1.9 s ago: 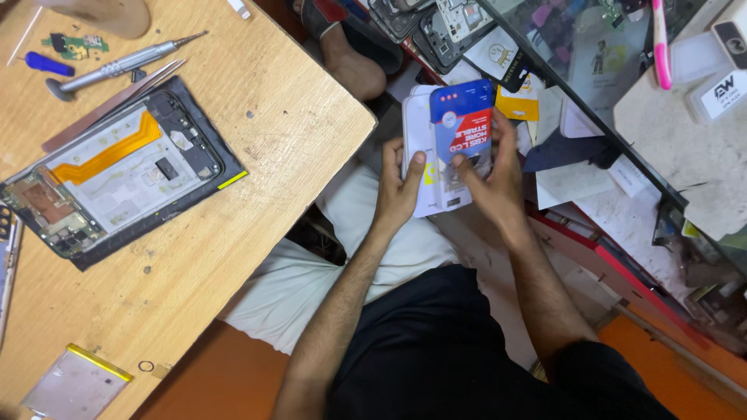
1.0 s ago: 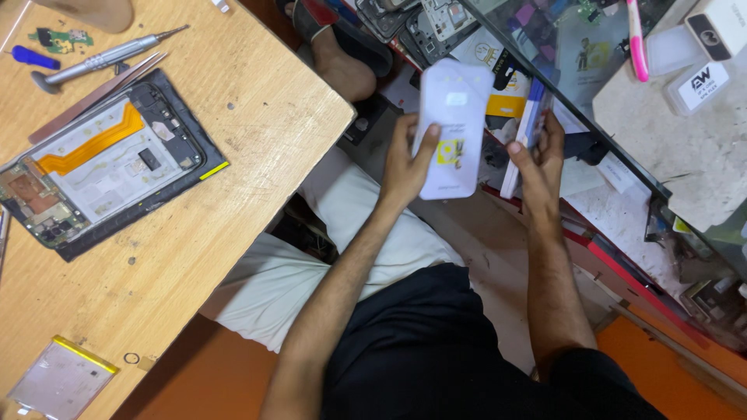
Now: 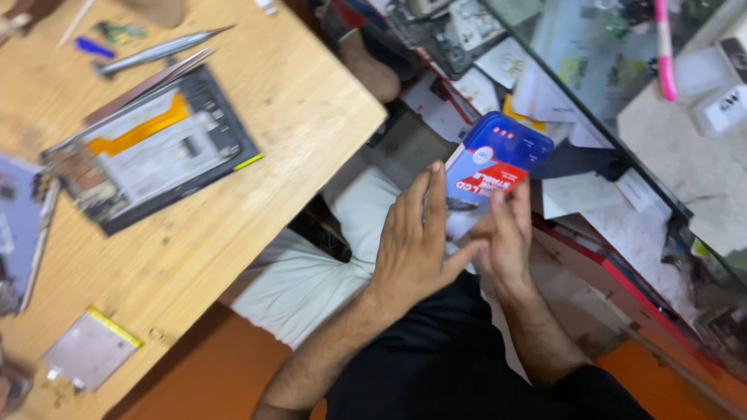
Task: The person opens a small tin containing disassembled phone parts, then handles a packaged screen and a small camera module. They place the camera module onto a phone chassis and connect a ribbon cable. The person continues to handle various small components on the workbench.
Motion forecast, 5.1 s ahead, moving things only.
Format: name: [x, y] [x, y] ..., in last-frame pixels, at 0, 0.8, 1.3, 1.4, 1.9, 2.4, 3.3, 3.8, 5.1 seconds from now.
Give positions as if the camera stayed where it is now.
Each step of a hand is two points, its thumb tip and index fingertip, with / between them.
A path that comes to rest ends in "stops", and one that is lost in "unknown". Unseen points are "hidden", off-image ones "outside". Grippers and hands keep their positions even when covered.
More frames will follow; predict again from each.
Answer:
blue and red hinged parts tin: [490, 169] [351, 268] [354, 234] [347, 212] [338, 222] [297, 193] [217, 229] [162, 258] [189, 246]
black pads with orange flex cables: hidden hidden hidden hidden hidden [319, 129] [319, 129] hidden [286, 141]
orange ribbon cable: hidden hidden hidden hidden hidden [126, 318] [126, 318] [126, 318] [213, 243]
left hand: [479, 241]/[436, 168] [312, 365]/[252, 274] [297, 306]/[281, 254] [326, 334]/[271, 255] [253, 310]/[218, 241] [182, 288]/[144, 258] [99, 280]/outside [66, 318]/[31, 317] [211, 313]/[165, 305]
right hand: [496, 191]/[507, 157] [437, 281]/[333, 194] [416, 218]/[347, 167] [388, 252]/[331, 168] [370, 271]/[321, 158] [386, 214]/[331, 163] [298, 269]/[297, 246] [211, 321]/[161, 307] [242, 187]/[230, 138]

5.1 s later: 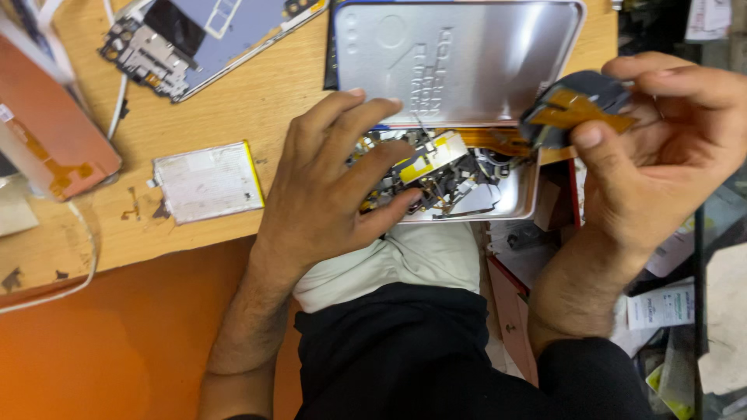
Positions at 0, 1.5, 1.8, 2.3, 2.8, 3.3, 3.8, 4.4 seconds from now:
black pads with orange flex cables: [578, 108] [512, 137] [511, 131] [550, 106] [608, 127] [589, 144] [586, 140] [552, 139]
tangle of small black phone parts: [414, 166] [417, 155] [427, 154] [429, 154] [426, 152] [420, 151] [419, 153] [421, 133]
orange ribbon cable: [490, 140] [475, 135] [475, 137] hidden hidden hidden hidden hidden
left hand: [415, 193]/[403, 155] [432, 210]/[417, 155] [430, 208]/[411, 148] [433, 190]/[414, 140] [432, 183]/[419, 137] [426, 175]/[413, 144] [420, 168]/[402, 140] [407, 144]/[388, 129]
right hand: [581, 121]/[651, 80] [510, 172]/[501, 137] [504, 173]/[496, 131] [550, 122]/[547, 111] [637, 137]/[619, 133] [616, 156]/[601, 145] [595, 158]/[589, 148] [564, 145]/[561, 137]

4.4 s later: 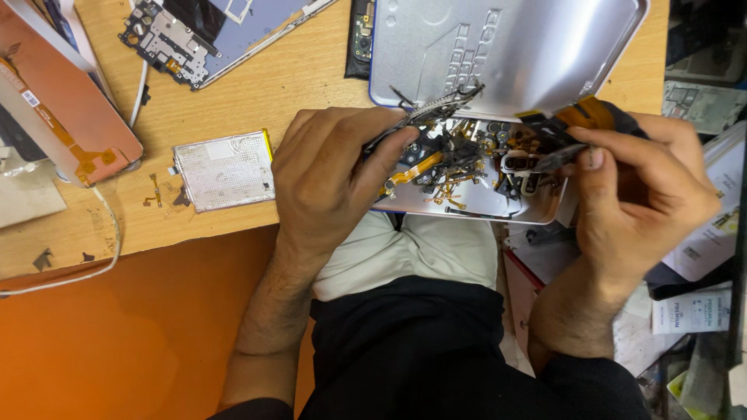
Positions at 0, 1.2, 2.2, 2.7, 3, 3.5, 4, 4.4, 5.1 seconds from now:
black pads with orange flex cables: [578, 126] [583, 114] [507, 173] [610, 115] [556, 115] [558, 123] [578, 98] [556, 109] [625, 106]
round black camera module: hidden hidden hidden hidden hidden hidden [536, 132] [513, 154] [502, 159]
left hand: [414, 135]/[391, 119] [412, 125]/[386, 117] [405, 127]/[381, 119] [405, 126]/[379, 118] [407, 123]/[380, 121] [403, 123]/[378, 121] [403, 124]/[378, 119] [406, 123]/[381, 118] [386, 123]/[376, 99]
right hand: [590, 134]/[587, 126] [597, 132]/[595, 119] [511, 192]/[511, 180] [625, 136]/[616, 132] [588, 151]/[572, 128] [538, 152]/[541, 123] [561, 125]/[569, 120] [542, 146]/[545, 122] [642, 142]/[676, 107]

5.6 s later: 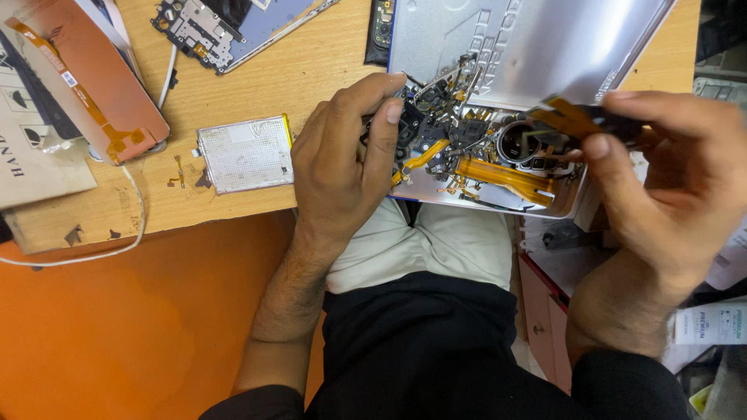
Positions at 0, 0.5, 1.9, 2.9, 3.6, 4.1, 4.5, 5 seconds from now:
black pads with orange flex cables: [586, 120] [532, 126] [510, 123] [563, 91] [525, 142] [500, 156] [465, 139] [500, 145]
tangle of small black phone parts: [432, 111] [422, 111] [405, 104] [415, 109] [430, 116] [432, 116] [431, 118] [420, 112]
left hand: [396, 104]/[393, 81] [384, 103]/[375, 83] [362, 91]/[348, 83] [365, 94]/[348, 79] [412, 113]/[400, 86] [408, 146]/[426, 100] [408, 149]/[430, 101] [412, 154]/[442, 118]
right hand: [598, 134]/[626, 100] [583, 124]/[580, 101] [492, 107]/[494, 106] [573, 100]/[589, 91] [556, 117]/[559, 116] [493, 144]/[494, 125] [490, 156]/[477, 127] [475, 168]/[467, 155]

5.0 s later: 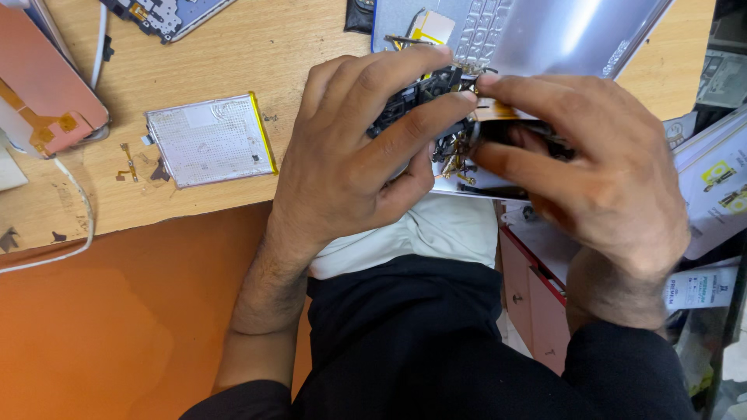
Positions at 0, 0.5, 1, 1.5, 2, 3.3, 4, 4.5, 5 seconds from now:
black pads with orange flex cables: [519, 138] [492, 135] [489, 127] [529, 130] [529, 130] [529, 130] [529, 130] [529, 130] hidden
tangle of small black phone parts: [430, 96] [428, 98] [424, 100] [435, 94] [439, 97] [443, 101] [449, 99] [445, 108] [442, 97]
left hand: [417, 142]/[457, 105] [406, 144]/[446, 102] [399, 145]/[444, 101] [407, 145]/[444, 101] [425, 145]/[450, 114] [378, 93]/[406, 64] [448, 141]/[441, 112] [389, 149]/[362, 74] [381, 130]/[357, 74]
right hand: [487, 162]/[480, 147] [469, 184]/[450, 169] [469, 175]/[473, 158] [576, 132]/[577, 122] [573, 132]/[571, 131] [616, 127]/[607, 122] [486, 155]/[505, 105] [589, 147]/[592, 126] [441, 144]/[416, 113]

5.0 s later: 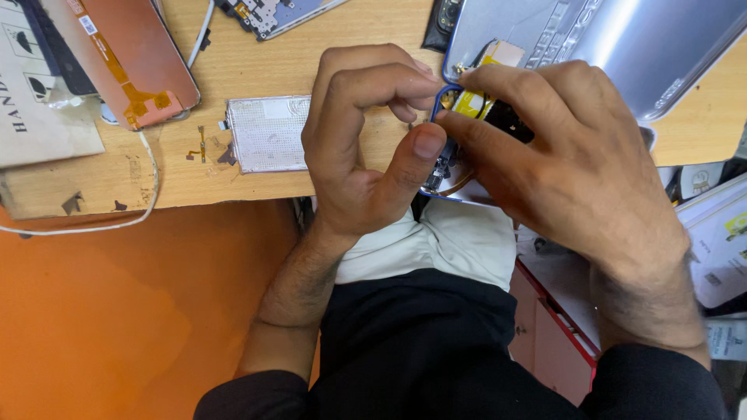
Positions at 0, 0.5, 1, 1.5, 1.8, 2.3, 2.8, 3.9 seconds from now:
tangle of small black phone parts: [496, 111] [520, 130] [538, 143] [513, 143] [509, 143] [497, 153] [511, 165] [511, 165]
left hand: [440, 135]/[420, 85] [441, 108]/[437, 96] [418, 102]/[441, 98] [449, 129]/[445, 128] [444, 129]/[444, 126] [437, 129]/[455, 90] [438, 132]/[463, 96] [466, 139]/[467, 117]
right hand: [478, 157]/[461, 126] [548, 155]/[568, 139] [547, 181]/[583, 180] [541, 181]/[545, 155] [541, 123]/[546, 89] [502, 129]/[488, 86] [550, 141]/[564, 98] [547, 116]/[557, 97]

